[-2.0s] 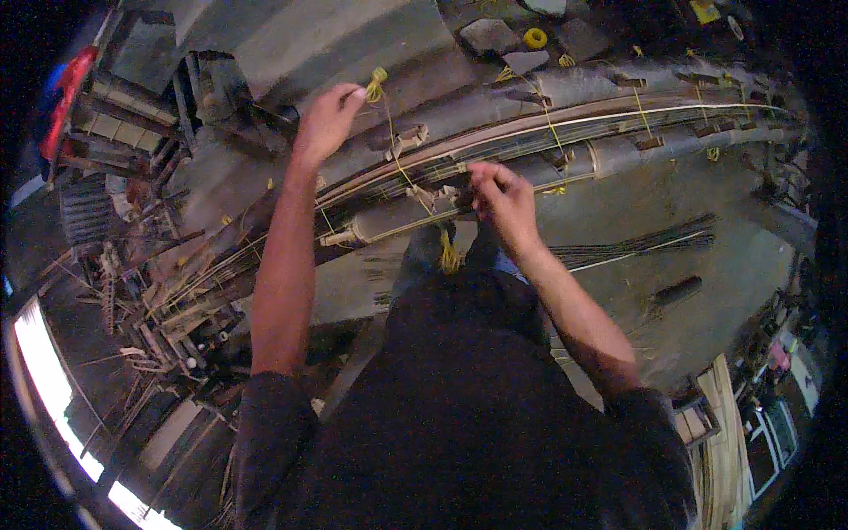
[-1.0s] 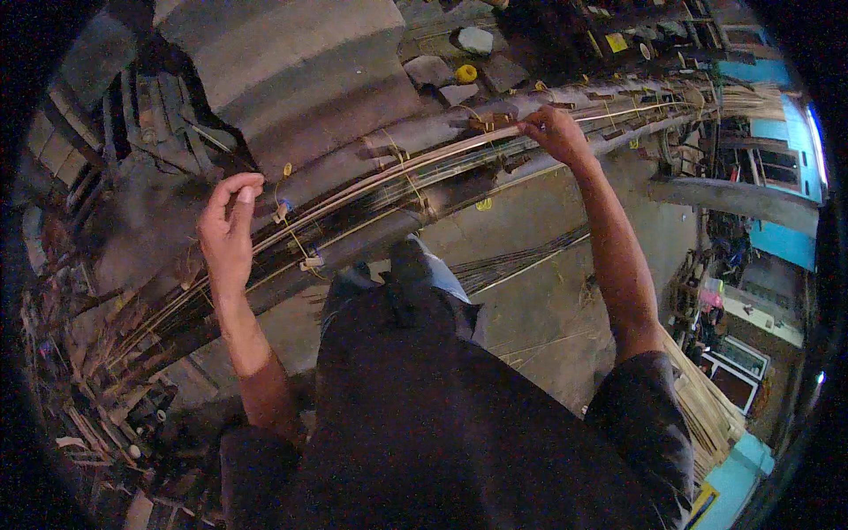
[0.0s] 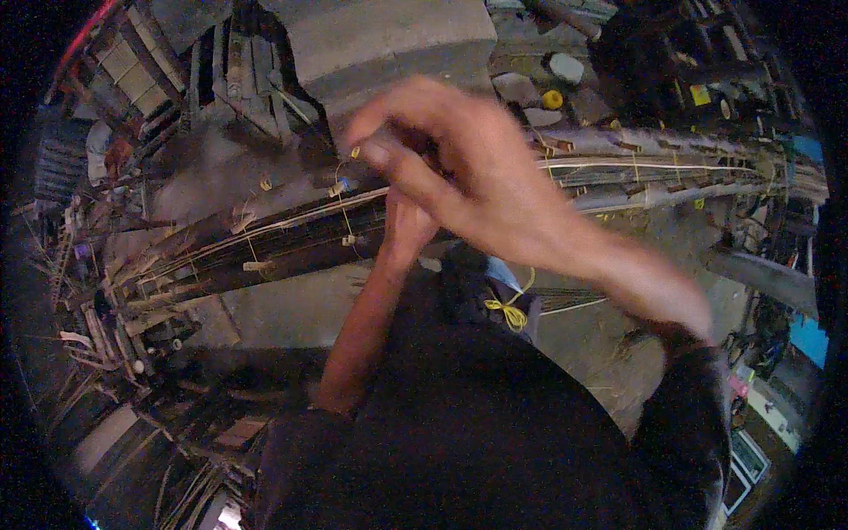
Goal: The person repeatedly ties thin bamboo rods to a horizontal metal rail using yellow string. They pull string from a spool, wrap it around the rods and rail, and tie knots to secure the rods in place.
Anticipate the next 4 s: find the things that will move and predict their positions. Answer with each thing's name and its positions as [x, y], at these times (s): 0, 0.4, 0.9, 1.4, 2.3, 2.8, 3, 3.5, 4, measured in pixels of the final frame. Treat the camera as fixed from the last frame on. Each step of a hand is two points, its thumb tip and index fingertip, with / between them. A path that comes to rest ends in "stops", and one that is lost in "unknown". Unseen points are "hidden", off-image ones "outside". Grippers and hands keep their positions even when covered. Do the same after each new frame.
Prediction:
yellow string bundle: [355, 152] [355, 152] [355, 152] [355, 152] [415, 318] [350, 314] [327, 314] hidden hidden
yellow string bundle: hidden hidden hidden hidden hidden [252, 192] [241, 172] hidden hidden
left hand: [458, 180]/[450, 157] [453, 188]/[453, 181] [448, 183]/[438, 183] [449, 188]/[447, 189] [343, 221]/[341, 208] [346, 214]/[345, 212] [327, 148]/[339, 182] [260, 131]/[272, 124] [169, 210]/[183, 200]
right hand: [385, 163]/[366, 130] [480, 271]/[480, 270] [363, 138]/[361, 108] [433, 283]/[441, 281] [258, 250]/[265, 237] [342, 294]/[338, 284] [333, 293]/[328, 282] [363, 158]/[366, 145] [371, 204]/[379, 203]

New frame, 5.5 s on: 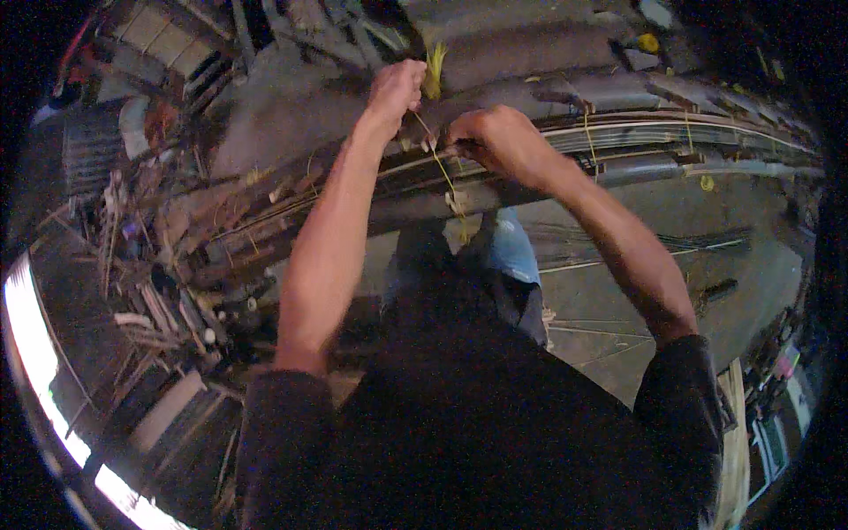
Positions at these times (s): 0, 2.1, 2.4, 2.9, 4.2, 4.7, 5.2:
yellow string bundle: hidden hidden hidden hidden [272, 174] [315, 112] [273, 104]
left hand: [420, 60]/[423, 82] [289, 240]/[287, 226] [317, 207]/[310, 197] [173, 194]/[166, 185] [333, 184]/[336, 183] [316, 106]/[318, 131] [240, 133]/[249, 113]
right hand: [455, 154]/[456, 139] [372, 187]/[368, 182] [402, 222]/[398, 218] [372, 209]/[370, 220] [278, 144]/[283, 124] [360, 288]/[353, 272] [316, 307]/[325, 273]

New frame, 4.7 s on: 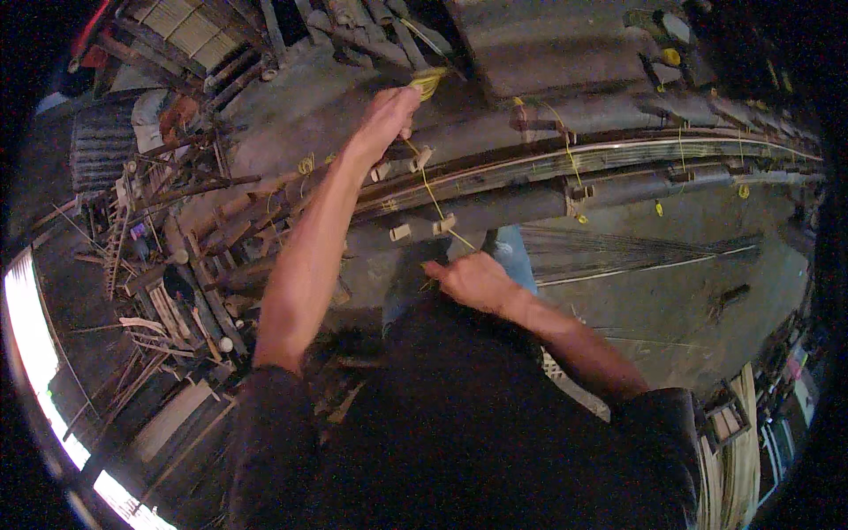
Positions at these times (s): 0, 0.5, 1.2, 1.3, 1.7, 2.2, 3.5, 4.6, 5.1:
long thin bamboo strip: hidden hidden hidden hidden hidden hidden hidden [624, 286] [644, 267]
yellow string bundle: [427, 83] [363, 72] hidden hidden hidden hidden hidden hidden hidden
yellow string bundle: hidden hidden [303, 144] [310, 223] [359, 307] hidden hidden hidden hidden
left hand: [422, 79]/[418, 108] [315, 100]/[321, 83] [342, 208]/[344, 203] [334, 213]/[339, 207] [321, 132]/[317, 149] [291, 177]/[295, 160] [278, 109]/[287, 108] [706, 165]/[729, 155] [687, 136]/[708, 115]
right hand: [441, 289]/[430, 271] [391, 309]/[401, 272] [291, 137]/[305, 138] [305, 225]/[310, 218] [357, 296]/[363, 294] [314, 291]/[318, 281] [305, 320]/[300, 303] [611, 256]/[607, 259] [611, 265]/[605, 263]

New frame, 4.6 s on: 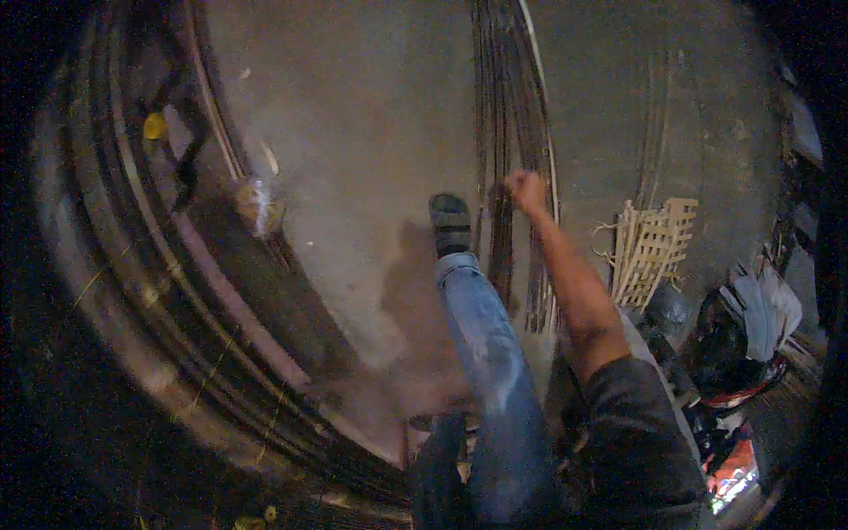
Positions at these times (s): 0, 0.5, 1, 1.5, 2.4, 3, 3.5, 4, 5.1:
long thin bamboo strip: [547, 146] [508, 137] hidden hidden [115, 126] [115, 126] [115, 126] hidden hidden
right hand: [492, 183]/[498, 187] [507, 249]/[504, 249] unknown

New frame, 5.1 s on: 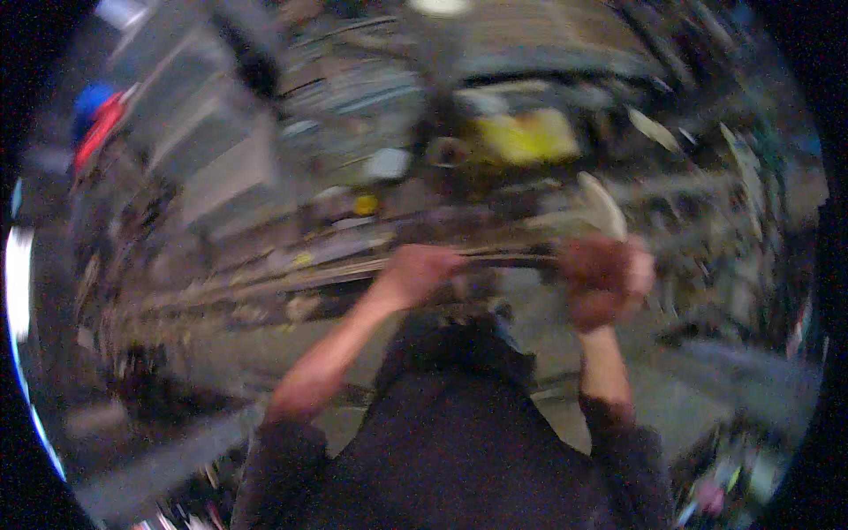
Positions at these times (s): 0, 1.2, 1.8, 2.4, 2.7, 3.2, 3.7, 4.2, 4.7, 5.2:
long thin bamboo strip: [424, 264] [433, 257] [432, 269] [459, 276] [459, 276] [459, 276] [471, 277] [473, 270] [369, 293] [369, 293]
yellow string bundle: hidden hidden hidden hidden hidden hidden [658, 256] [596, 283] [549, 301] hidden
yellow string bundle: hidden hidden hidden hidden hidden hidden hidden [532, 145] [575, 165] hidden
left hand: [454, 265]/[457, 263] [473, 256]/[469, 245] [482, 263]/[480, 252] [454, 163]/[448, 158] [448, 170]/[443, 158] [536, 207]/[533, 199] [567, 256]/[563, 245] [565, 255]/[562, 249] [555, 150]/[546, 159] [379, 197]/[376, 189]
right hand: [640, 247]/[610, 248] [483, 319]/[477, 317] [455, 167]/[453, 170] [472, 322]/[479, 329] [561, 349]/[561, 342] [609, 215]/[607, 209] [627, 259]/[620, 250] [560, 184]/[552, 174] [548, 325]/[541, 314] [428, 385]/[420, 347]

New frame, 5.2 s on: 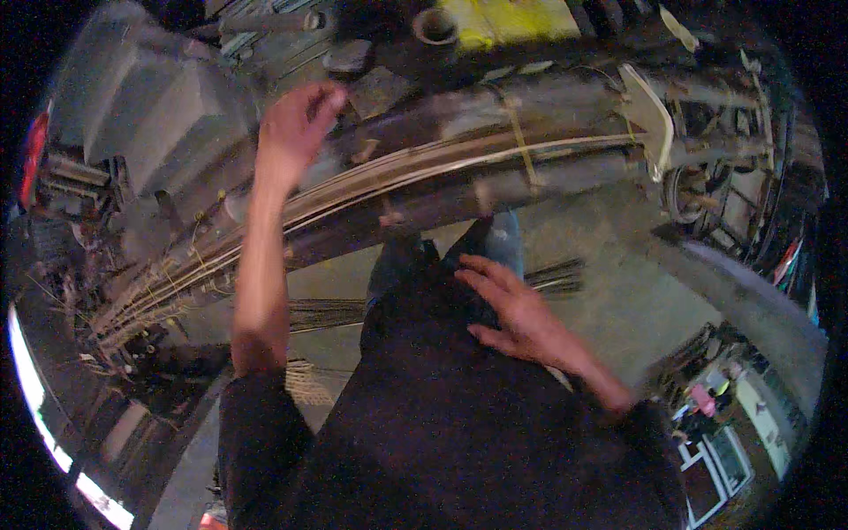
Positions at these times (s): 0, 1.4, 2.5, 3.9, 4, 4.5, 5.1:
long thin bamboo strip: [384, 183] [384, 183] [384, 183] [384, 183] [384, 183] [229, 254] [188, 280]
yellow string bundle: hidden hidden [248, 209] [253, 213] [245, 190] hidden hidden
left hand: [351, 97]/[345, 86] [353, 75]/[358, 91] [243, 182]/[239, 190] [246, 225]/[261, 226] [245, 206]/[259, 210] [222, 147]/[229, 134] [174, 265]/[178, 254]
right hand: [468, 345]/[450, 298] [371, 281]/[364, 272] [317, 286]/[323, 296] [292, 307]/[288, 295] [293, 308]/[288, 295] [300, 226]/[290, 215] [236, 318]/[236, 311]

